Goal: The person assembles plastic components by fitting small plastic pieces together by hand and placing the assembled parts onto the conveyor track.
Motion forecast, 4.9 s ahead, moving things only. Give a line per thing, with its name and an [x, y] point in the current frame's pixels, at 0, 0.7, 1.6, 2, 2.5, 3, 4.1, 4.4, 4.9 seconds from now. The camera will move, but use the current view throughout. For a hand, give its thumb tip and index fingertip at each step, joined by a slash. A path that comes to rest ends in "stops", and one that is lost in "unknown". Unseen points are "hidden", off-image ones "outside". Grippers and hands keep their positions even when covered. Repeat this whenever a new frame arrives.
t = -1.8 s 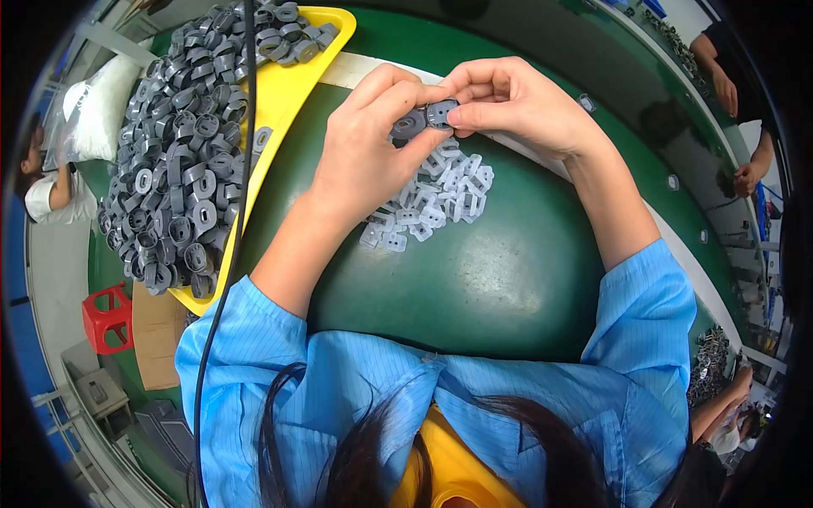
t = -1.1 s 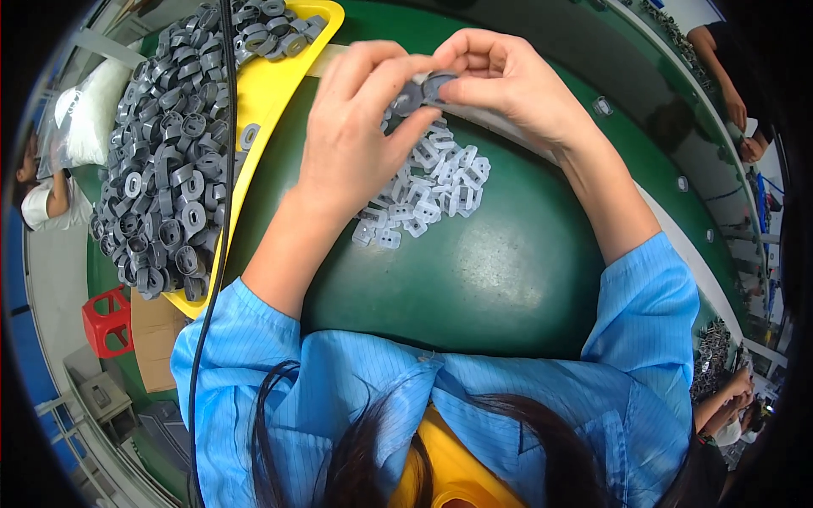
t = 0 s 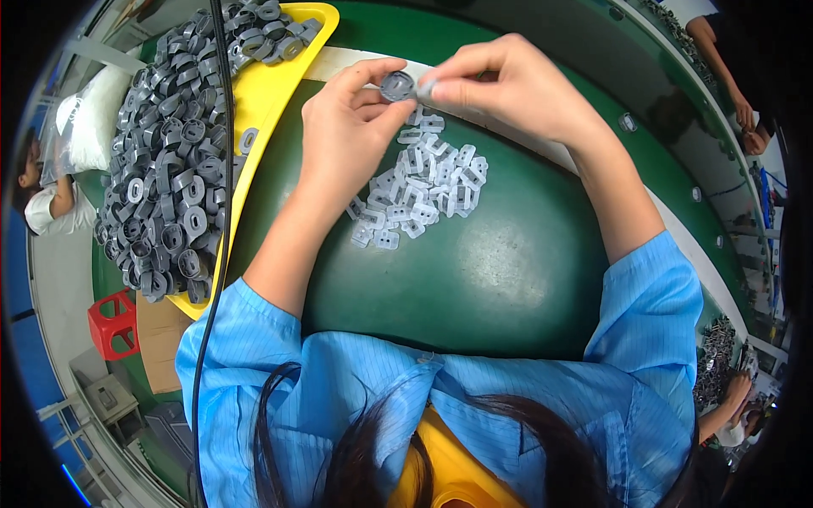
gray plastic housing: [526, 69] [635, 109] stops
gray plastic housing: [398, 86] [409, 88] [429, 86] [435, 85] [504, 42] [573, 8] stops
gray plastic housing: hidden hidden hidden hidden hidden [299, 93] [401, 101] [398, 108] [409, 110]
translucent plastic insert: hidden hidden hidden hidden hidden hidden [400, 94] [399, 106] [408, 109]
left hand: [409, 107]/[399, 70] [426, 115]/[432, 69] [436, 139]/[459, 94] [431, 130]/[452, 76] [343, 43]/[305, 34] [326, 100]/[319, 62] [416, 122]/[398, 90] [413, 124]/[408, 80] [418, 121]/[419, 72]
right hand: [436, 97]/[431, 87] [422, 91]/[422, 88] [447, 119]/[441, 98] [472, 96]/[452, 78] [509, 19]/[510, 2] [448, 128]/[442, 110] [405, 100]/[411, 97] [409, 106]/[417, 102] [411, 94]/[414, 92]

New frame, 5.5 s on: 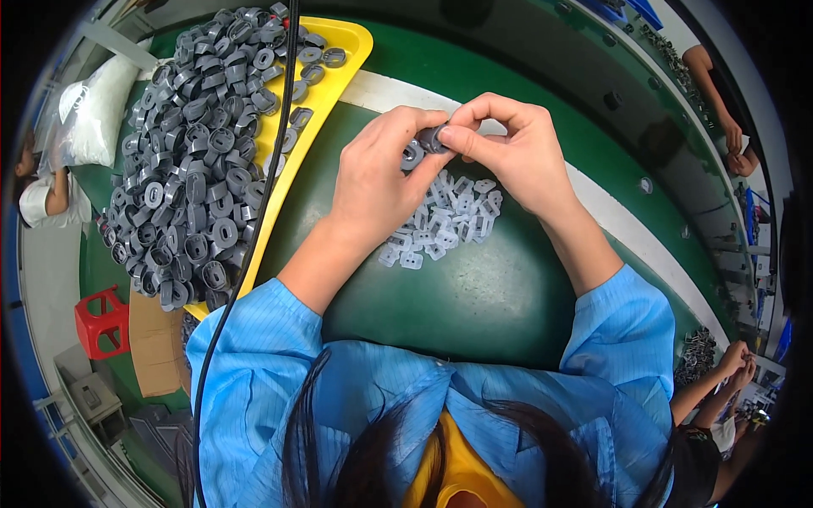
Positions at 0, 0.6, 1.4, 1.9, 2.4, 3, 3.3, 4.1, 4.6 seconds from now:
gray plastic housing: [433, 140] [447, 147] [525, 92] stops
gray plastic housing: [410, 155] [408, 153] [386, 110] [426, 123] [431, 127] [453, 150] [446, 147] [516, 95] [516, 95]
gray plastic housing: hidden hidden [379, 152] [407, 143] [405, 154] [410, 157] [412, 159] [405, 131] [401, 115]
translucent plastic insert: hidden hidden [433, 136] [434, 118] [430, 125] [451, 149] [445, 147] hidden hidden
left hand: [447, 153]/[439, 119] [449, 174]/[464, 133] [388, 101]/[394, 94] [448, 147]/[437, 107] [446, 142]/[432, 106] [454, 165]/[468, 123] [454, 170]/[472, 130] [392, 96]/[403, 68] [404, 112]/[409, 89]
right hand: [446, 137]/[449, 131] [452, 155]/[443, 137] [454, 136]/[454, 113] [443, 123]/[443, 119] [436, 128]/[440, 122] [459, 134]/[447, 133] [459, 147]/[452, 132] [440, 142]/[443, 121] [450, 137]/[460, 129]

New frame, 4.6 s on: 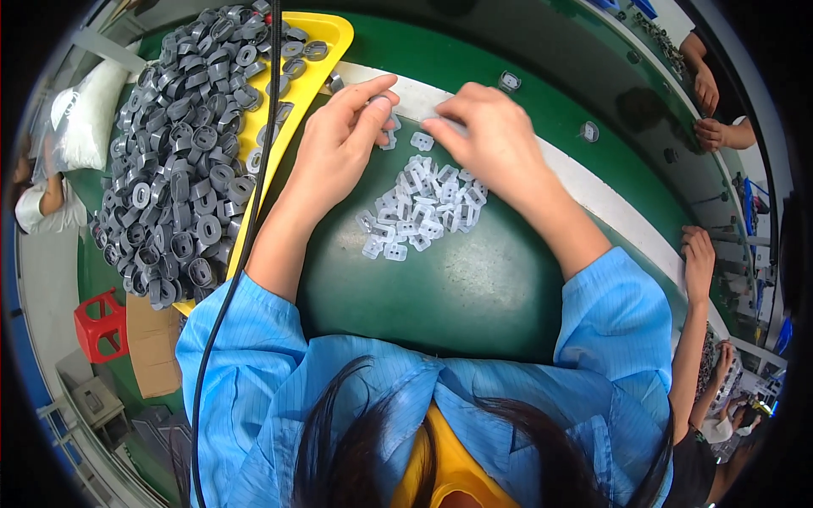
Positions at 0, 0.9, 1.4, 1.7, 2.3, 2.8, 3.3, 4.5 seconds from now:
gray plastic housing: [380, 104] [415, 130] [431, 139] [422, 142] [502, 78] [606, 136] stops
gray plastic housing: [334, 84] [334, 84] [334, 84] hidden hidden hidden [391, 98] [434, 136]
left hand: [384, 101]/[390, 78] [420, 136]/[422, 108] [426, 147]/[433, 107] [420, 154]/[437, 116] [313, 85]/[337, 70] [316, 81]/[336, 73] [392, 98]/[401, 80] [429, 149]/[446, 116]
right hand: [435, 125]/[445, 117] [427, 130]/[437, 127] [434, 124]/[429, 119] [445, 133]/[434, 117] [496, 78]/[497, 66] [441, 131]/[417, 129] [432, 125]/[444, 117] [442, 130]/[435, 128]

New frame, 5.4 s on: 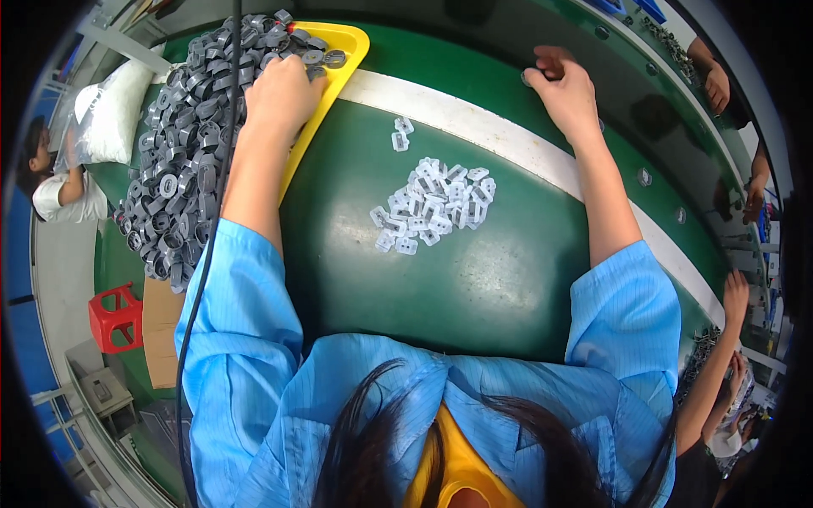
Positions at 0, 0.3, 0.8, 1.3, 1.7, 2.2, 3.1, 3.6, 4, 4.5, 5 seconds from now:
gray plastic housing: [512, 94] [539, 80] stops
gray plastic housing: hidden hidden [417, 101] [408, 102] [423, 97] [426, 117] [442, 109] [520, 88] [621, 152] stops
gray plastic housing: hidden hidden [390, 118] [391, 120] [405, 125] [421, 132] [414, 124] [384, 118] [396, 115] [428, 123] [437, 131]
translucent plastic insert: hidden hidden [462, 132] [462, 132] [444, 102] [439, 118] hidden hidden hidden hidden hidden
left hand: [317, 76]/[296, 65] [321, 81]/[297, 65] [427, 116]/[412, 97] [428, 118]/[414, 94] [437, 121]/[418, 95] [441, 131]/[431, 106] [440, 129]/[434, 99] [413, 107]/[416, 96] [412, 118]/[419, 83] [438, 137]/[432, 104] [452, 142]/[445, 108]
right hand: [528, 72]/[536, 53] [499, 202]/[472, 162] [489, 119]/[484, 108] [475, 129]/[463, 109] [449, 105]/[453, 104] [445, 128]/[453, 121] [454, 121]/[451, 102] [521, 89]/[527, 78] [445, 154]/[460, 145] [442, 123]/[448, 117] [444, 119]/[447, 108]

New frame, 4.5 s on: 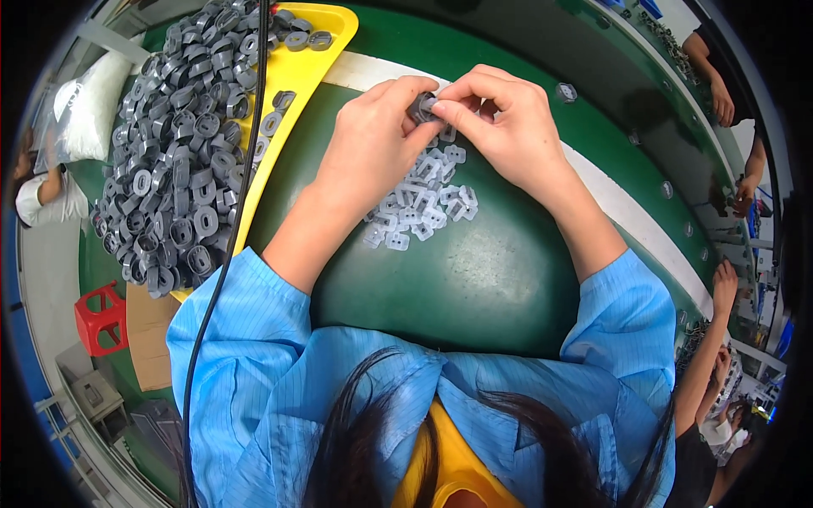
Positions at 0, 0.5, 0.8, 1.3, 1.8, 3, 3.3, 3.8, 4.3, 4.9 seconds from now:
gray plastic housing: [423, 108] [441, 113] [447, 136] [462, 119] [654, 182] stops
gray plastic housing: hidden hidden hidden hidden hidden [426, 98] [433, 104] [450, 121] [465, 88] [541, 82]
gray plastic housing: hidden hidden hidden hidden hidden [407, 120] [416, 122] [422, 125] [426, 125] [430, 124]
left hand: [433, 124]/[428, 88] [448, 129]/[443, 93] [443, 149]/[457, 119] [463, 139]/[470, 89] [324, 110]/[280, 88] [433, 113]/[418, 90] [431, 116]/[422, 90] [444, 135]/[445, 108] [419, 108]/[420, 97] [430, 141]/[416, 110]
right hand: [440, 109]/[446, 102] [442, 104]/[444, 92] [454, 129]/[452, 127] [465, 109]/[448, 96] [495, 77]/[492, 62] [434, 97]/[439, 103] [436, 106]/[438, 107] [457, 129]/[452, 121] [465, 93]/[457, 75] [466, 157]/[464, 143]

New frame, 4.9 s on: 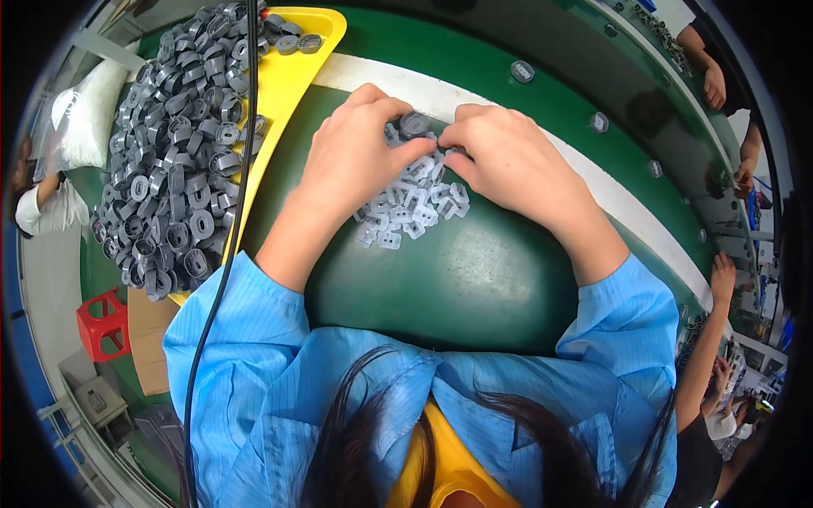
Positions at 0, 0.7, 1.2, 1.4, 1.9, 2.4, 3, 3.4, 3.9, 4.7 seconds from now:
gray plastic housing: [414, 124] [414, 117] [432, 128] [429, 133] [482, 80] [540, 86] stops
gray plastic housing: hidden hidden hidden hidden [392, 129] [380, 96] [425, 94] [436, 119] [437, 130] [428, 104]
gray plastic housing: hidden hidden hidden hidden hidden [367, 126] [408, 125] [413, 137] stops
left hand: [420, 142]/[404, 111] [427, 130]/[419, 99] [435, 137]/[444, 99] [434, 150]/[447, 112] [418, 139]/[409, 80] [367, 95]/[374, 88] [407, 83]/[423, 93] [422, 95]/[427, 108] [427, 105]/[421, 116] [409, 92]/[416, 103]
right hand: [456, 156]/[453, 142] [434, 121]/[443, 118] [442, 118]/[442, 118] [454, 135]/[446, 125] [478, 80]/[476, 73] [418, 132]/[431, 118] [431, 96]/[434, 90] [440, 106]/[437, 107] [440, 131]/[430, 123] [435, 101]/[438, 95]

